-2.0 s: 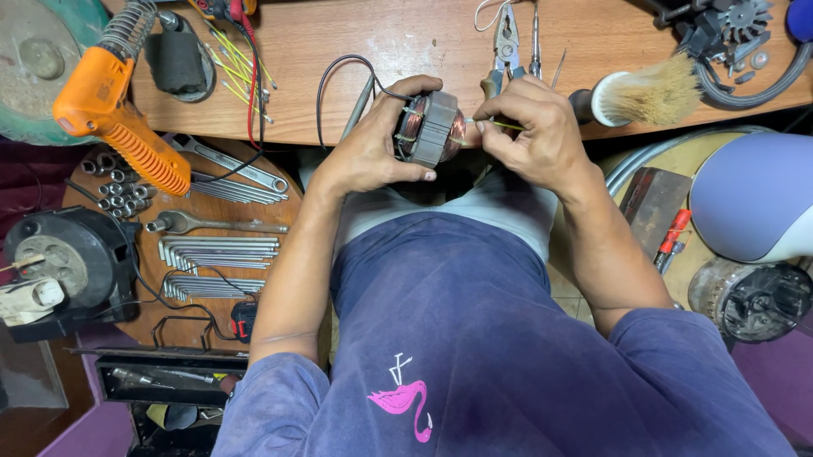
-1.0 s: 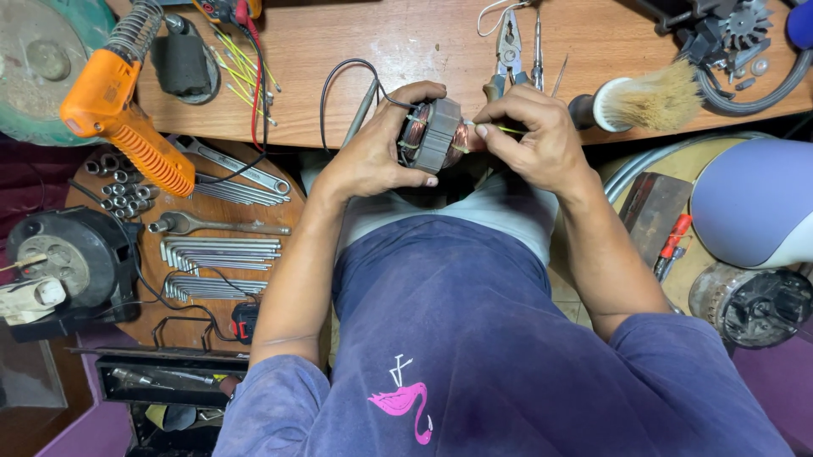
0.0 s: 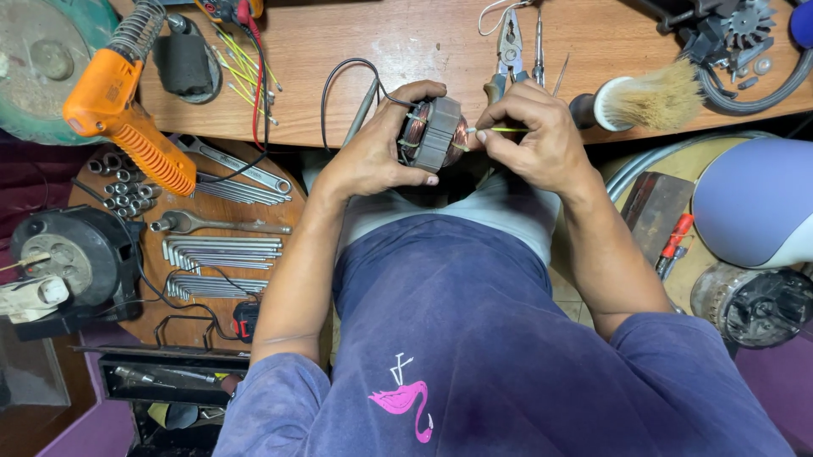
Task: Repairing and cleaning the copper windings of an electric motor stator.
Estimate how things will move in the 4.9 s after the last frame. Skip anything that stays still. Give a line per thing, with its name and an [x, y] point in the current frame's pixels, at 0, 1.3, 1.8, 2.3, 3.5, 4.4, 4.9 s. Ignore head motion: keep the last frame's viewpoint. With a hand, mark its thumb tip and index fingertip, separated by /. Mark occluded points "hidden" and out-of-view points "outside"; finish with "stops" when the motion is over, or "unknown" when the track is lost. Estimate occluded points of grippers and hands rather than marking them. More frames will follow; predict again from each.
motor stator with copper windings: [434, 133] [434, 133] [434, 135] [435, 135] [436, 135] [438, 127] [393, 91]
yellow cotton swab: [500, 129] [493, 119] [476, 120] hidden hidden [533, 97] [502, 127]
left hand: [432, 182]/[438, 91] [430, 183]/[439, 92] [432, 185]/[440, 94] [432, 185]/[440, 93] [433, 186]/[442, 94] [446, 176]/[441, 87] [381, 121]/[376, 44]
right hand: [479, 131]/[484, 129] [473, 114]/[472, 108] [471, 113]/[469, 106] [477, 103]/[471, 100] [476, 119]/[467, 114] [515, 92]/[517, 89] [491, 126]/[491, 120]

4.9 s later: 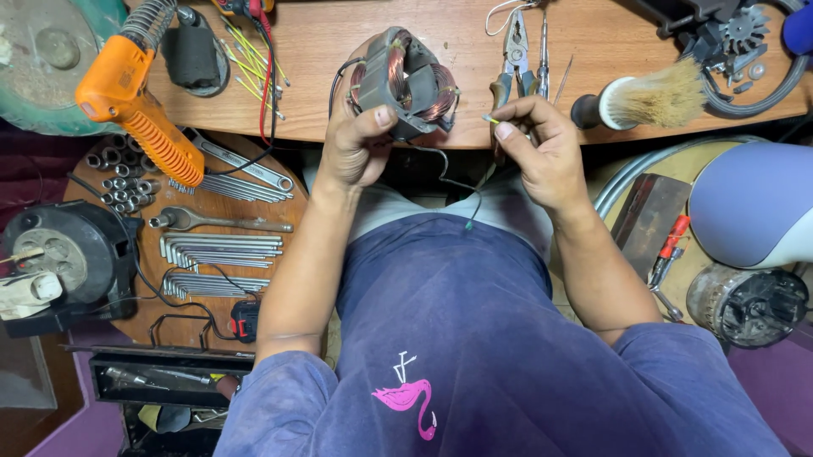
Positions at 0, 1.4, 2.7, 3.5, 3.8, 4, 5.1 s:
motor stator with copper windings: [404, 86] [451, 148] [442, 114] stops
yellow cotton swab: [508, 127] hidden [491, 152] [482, 148] [478, 142] [478, 138] [475, 148]
left hand: [392, 115]/[388, 40] [445, 195]/[466, 98] [472, 150]/[425, 80] stops
right hand: [498, 125]/[497, 120] [425, 94]/[418, 90] [482, 141]/[481, 137] [480, 143]/[484, 146] [478, 142]/[496, 140] [478, 134]/[500, 135] [478, 144]/[495, 146]

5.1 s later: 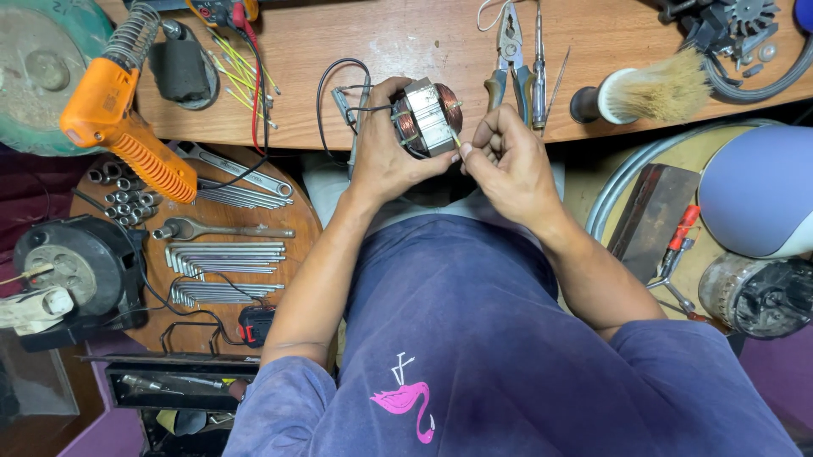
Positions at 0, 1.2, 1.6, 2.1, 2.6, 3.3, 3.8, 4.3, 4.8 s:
yellow cotton swab: [462, 151] [469, 125] [465, 132] [481, 101] [475, 124] [481, 132] [468, 143] [467, 127] [467, 128]
left hand: [456, 153]/[408, 85] [436, 139]/[403, 78] [440, 140]/[401, 79] stops
right hand: [465, 146]/[481, 148] [466, 122]/[462, 118] [462, 129]/[457, 122] [479, 99]/[473, 97] [470, 122]/[465, 116] [473, 123]/[468, 118] [456, 134]/[451, 127] [465, 124]/[461, 119] [464, 123]/[459, 120]

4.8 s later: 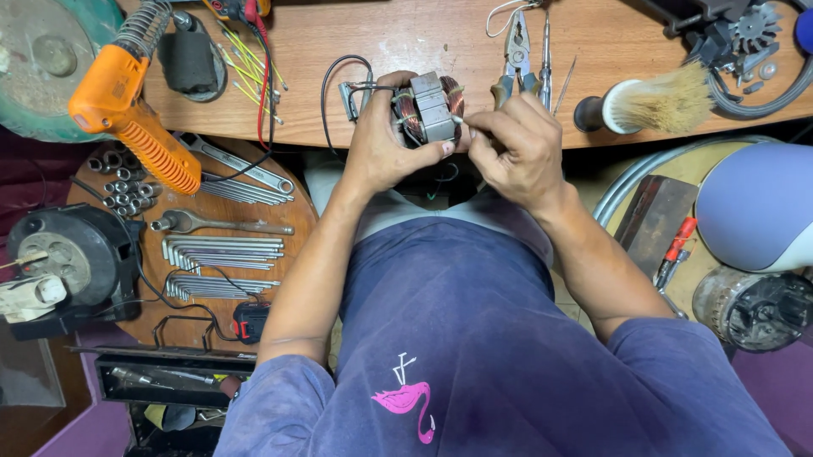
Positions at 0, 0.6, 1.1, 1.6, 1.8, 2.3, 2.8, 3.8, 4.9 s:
yellow cotton swab: [478, 129] [469, 101] [462, 102] [462, 103] [469, 116] [465, 110] [462, 106] [488, 134] [475, 146]
right hand: [475, 124]/[470, 121] [462, 111]/[473, 99] [465, 110]/[480, 94] [463, 107]/[479, 94] [464, 121]/[489, 111] [466, 113]/[494, 106] [464, 106]/[490, 103] [479, 134]/[485, 128] [465, 142]/[469, 139]

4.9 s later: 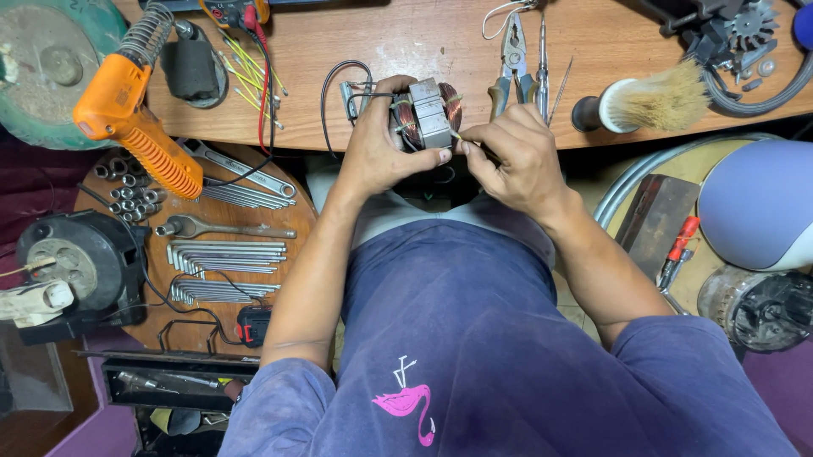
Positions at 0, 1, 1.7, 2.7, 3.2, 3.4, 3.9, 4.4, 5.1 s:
motor stator with copper windings: [427, 116] [428, 117] [430, 118] [429, 118] [431, 120] [430, 118] [425, 124] [437, 152] [428, 132]
yellow cotton swab: [473, 146] [477, 131] [487, 130] [483, 133] [486, 139] [488, 141] [490, 133] [479, 137] [495, 165]
left hand: [446, 154]/[416, 86] [445, 157]/[416, 87] [448, 157]/[418, 88] [447, 158]/[417, 88] [448, 159]/[420, 90] [448, 156]/[418, 89] [436, 154]/[419, 95] [439, 164]/[441, 129] [407, 120]/[432, 108]
right hand: [463, 142]/[467, 139] [469, 129]/[473, 126] [475, 125]/[480, 126] [471, 128]/[475, 131] [473, 138]/[478, 138] [474, 138]/[479, 139] [480, 133]/[486, 128] [460, 134]/[474, 131] [482, 163]/[484, 156]

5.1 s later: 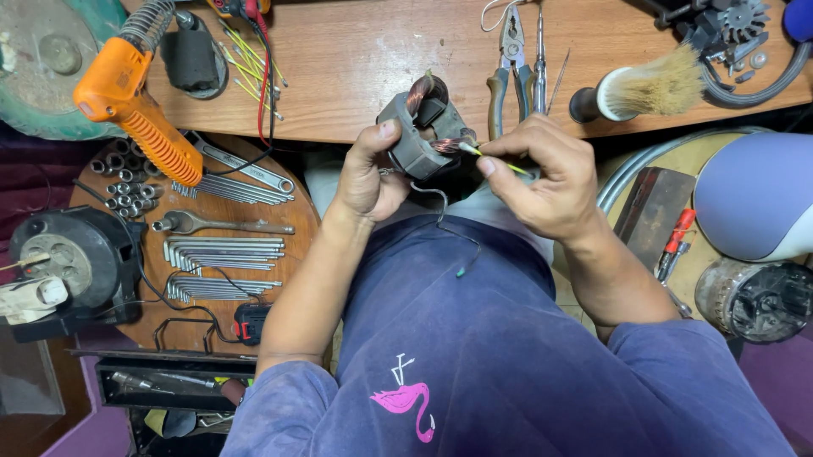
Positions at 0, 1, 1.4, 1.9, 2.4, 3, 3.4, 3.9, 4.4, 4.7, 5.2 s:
motor stator with copper windings: [426, 127] [424, 133] [425, 131] [427, 137] [433, 162] [444, 176] [445, 180] [444, 179] [440, 174] stops
yellow cotton swab: [493, 160] [493, 155] [492, 163] [489, 172] [508, 132] [499, 139] [497, 143] [495, 142] [497, 148] [495, 147] [486, 137]
left hand: [404, 114]/[430, 102] [407, 149]/[415, 104] [403, 155]/[408, 116] [401, 157]/[411, 124] [383, 168]/[451, 135] [403, 180]/[456, 139] [408, 186]/[461, 148] [402, 188]/[452, 150] [395, 181]/[445, 144] [394, 177]/[450, 141] [398, 172]/[452, 140]
right hand: [480, 157]/[483, 151] [481, 145]/[479, 143] [476, 152]/[477, 147] [472, 161]/[473, 159] [498, 131]/[502, 125] [482, 132]/[489, 136] [477, 135]/[485, 139] [489, 134]/[485, 140] [481, 141]/[483, 145] [480, 143]/[481, 144] [476, 137]/[480, 126]

